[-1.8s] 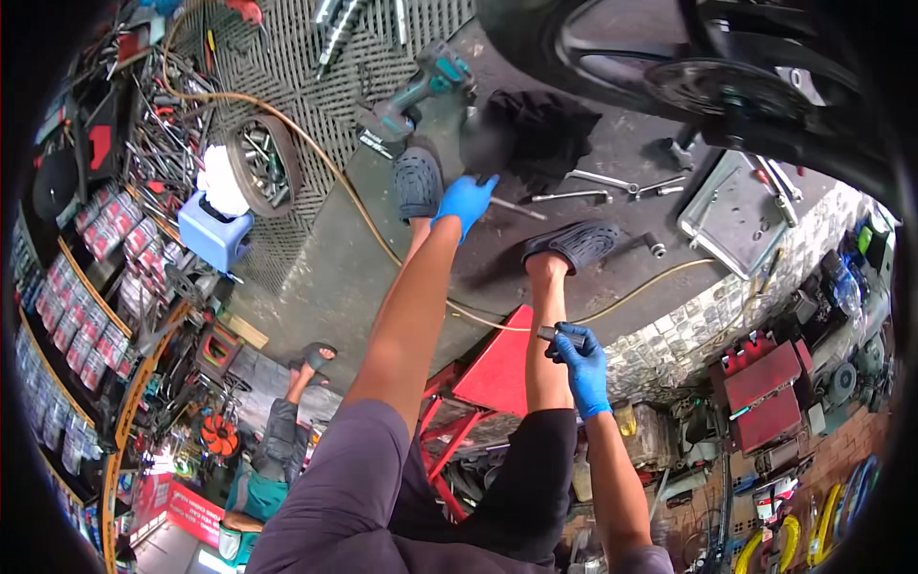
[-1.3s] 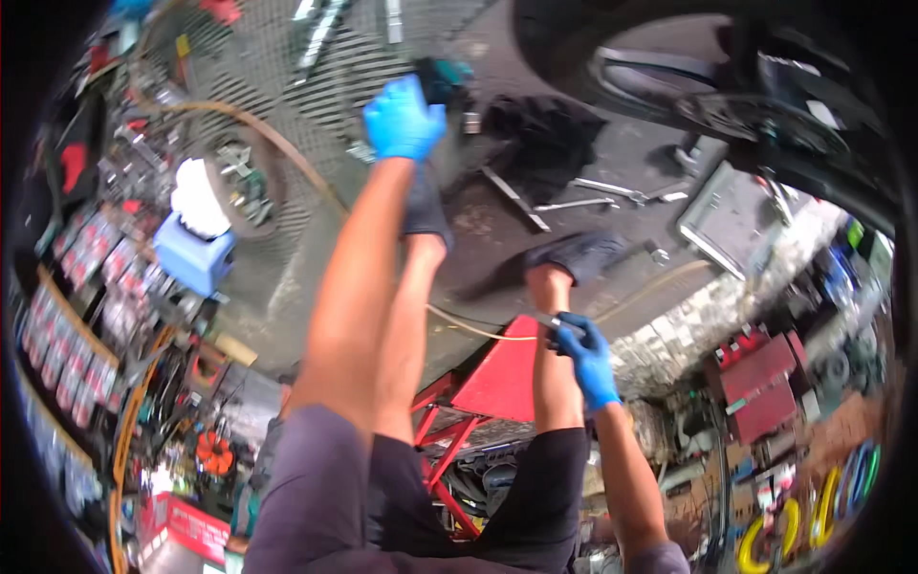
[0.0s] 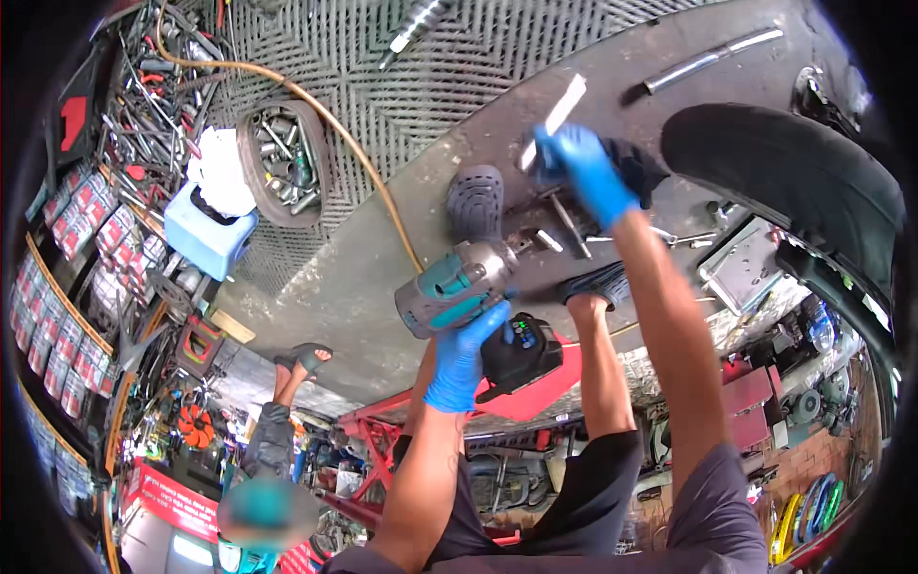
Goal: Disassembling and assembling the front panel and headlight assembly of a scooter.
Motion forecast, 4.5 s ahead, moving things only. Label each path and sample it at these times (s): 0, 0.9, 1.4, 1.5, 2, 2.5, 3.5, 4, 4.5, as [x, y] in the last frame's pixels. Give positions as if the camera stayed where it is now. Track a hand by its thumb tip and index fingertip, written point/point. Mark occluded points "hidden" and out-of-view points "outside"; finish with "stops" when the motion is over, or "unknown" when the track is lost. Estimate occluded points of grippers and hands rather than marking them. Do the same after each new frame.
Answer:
teal and black cordless impact wrench: [470, 304] [566, 344] [539, 331] [554, 329] [560, 355] outside hidden hidden hidden
long steel socket extension: [554, 121] [694, 365] [653, 368] [655, 377] [662, 412] hidden hidden hidden hidden
silver combination wrench: [663, 234] [663, 234] [663, 234] [663, 234] [692, 358] [694, 480] hidden hidden hidden
left hand: [502, 309]/[503, 293] [598, 368]/[596, 361] [588, 353]/[571, 322] [591, 356]/[578, 327] [595, 390]/[589, 358] outside unknown
right hand: [539, 131]/[534, 147] [666, 350]/[661, 352] [628, 344]/[627, 330] [666, 265]/[667, 252] [664, 283]/[666, 285] [711, 489]/[711, 481] unknown

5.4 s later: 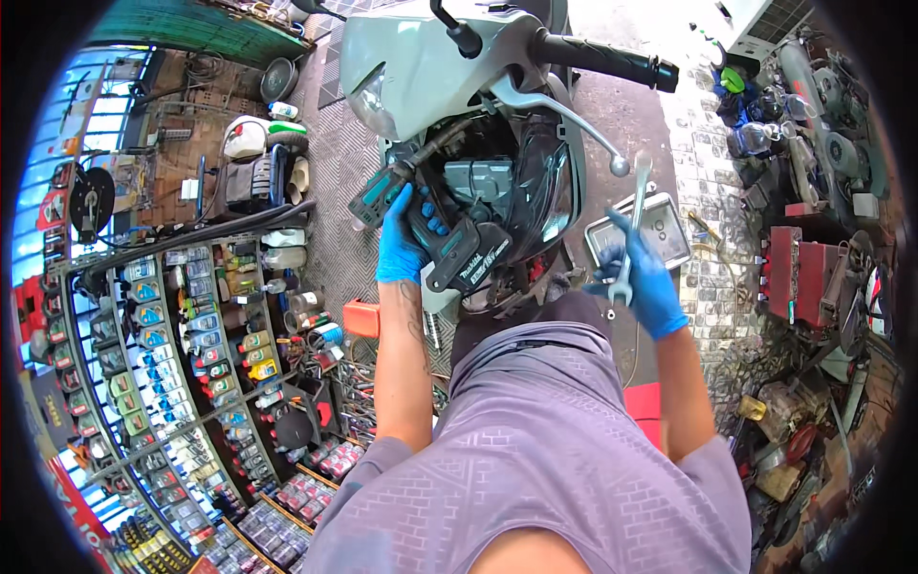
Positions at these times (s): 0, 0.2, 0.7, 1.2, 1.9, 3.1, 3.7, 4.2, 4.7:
silver combination wrench: [631, 232] [599, 157] hidden hidden hidden hidden [490, 127] [511, 138] hidden
right hand: [631, 236]/[615, 231] [623, 189]/[612, 185] [547, 105]/[547, 108] [532, 104]/[526, 94] [532, 96]/[536, 87] [544, 106]/[547, 103] [497, 152]/[495, 134] [508, 165]/[516, 145] [500, 143]/[507, 131]

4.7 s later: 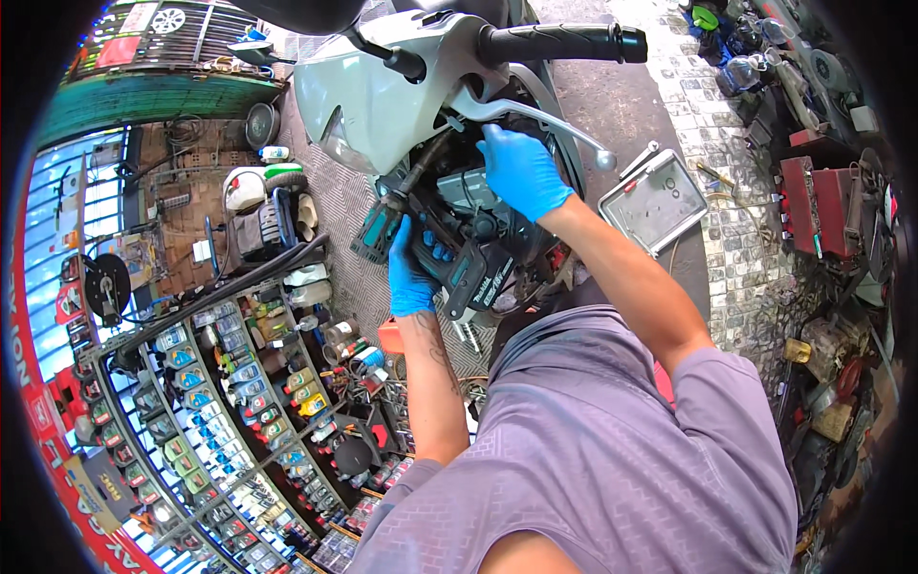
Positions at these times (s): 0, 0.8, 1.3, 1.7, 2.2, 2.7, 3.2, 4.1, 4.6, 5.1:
teal and black cordless impact wrench: [417, 244] [420, 243] [422, 244] [422, 243] [423, 243] [415, 253] [429, 248] [425, 247] [429, 249] [446, 250]
left hand: [405, 218]/[424, 215] [410, 215]/[425, 215] [412, 215]/[426, 217] [412, 214]/[425, 218] [413, 212]/[425, 217] [405, 221]/[416, 224] [413, 219]/[430, 219] [413, 213]/[425, 216] [416, 215]/[427, 218] [431, 216]/[444, 219]
right hand: [484, 149]/[488, 134] [503, 113]/[493, 108] [501, 108]/[495, 110] [501, 104]/[498, 106] [503, 109]/[509, 116] [499, 118]/[495, 115] [493, 103]/[495, 108] [495, 100]/[496, 108] [499, 95]/[496, 82] [483, 94]/[463, 97]

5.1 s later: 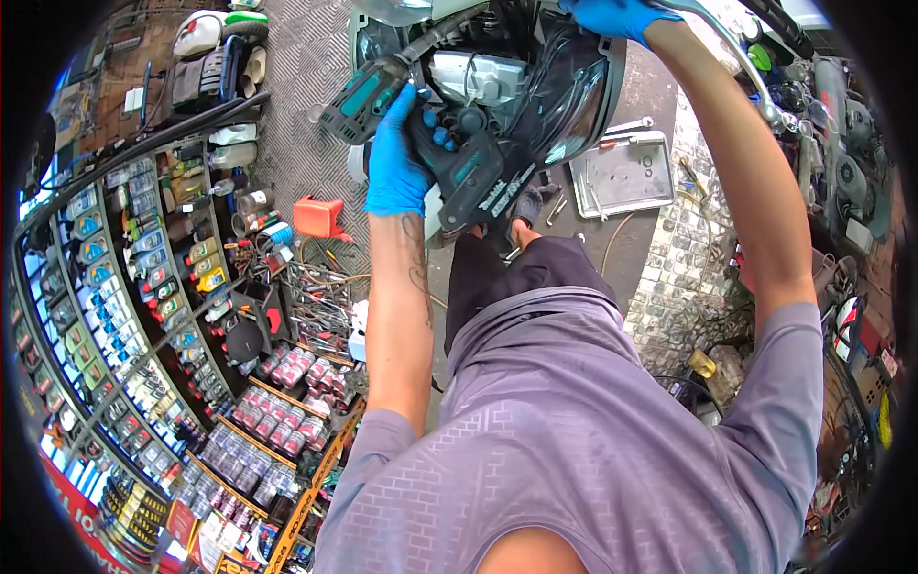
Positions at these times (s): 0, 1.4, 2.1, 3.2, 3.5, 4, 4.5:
left hand: [413, 89]/[427, 97] [421, 92]/[431, 101] [418, 91]/[426, 90] [412, 99]/[419, 117] [410, 97]/[417, 116] [410, 106]/[418, 120] [406, 102]/[414, 113]
right hand: outside [579, 6]/outside [580, 7]/[586, 2] outside outside stops

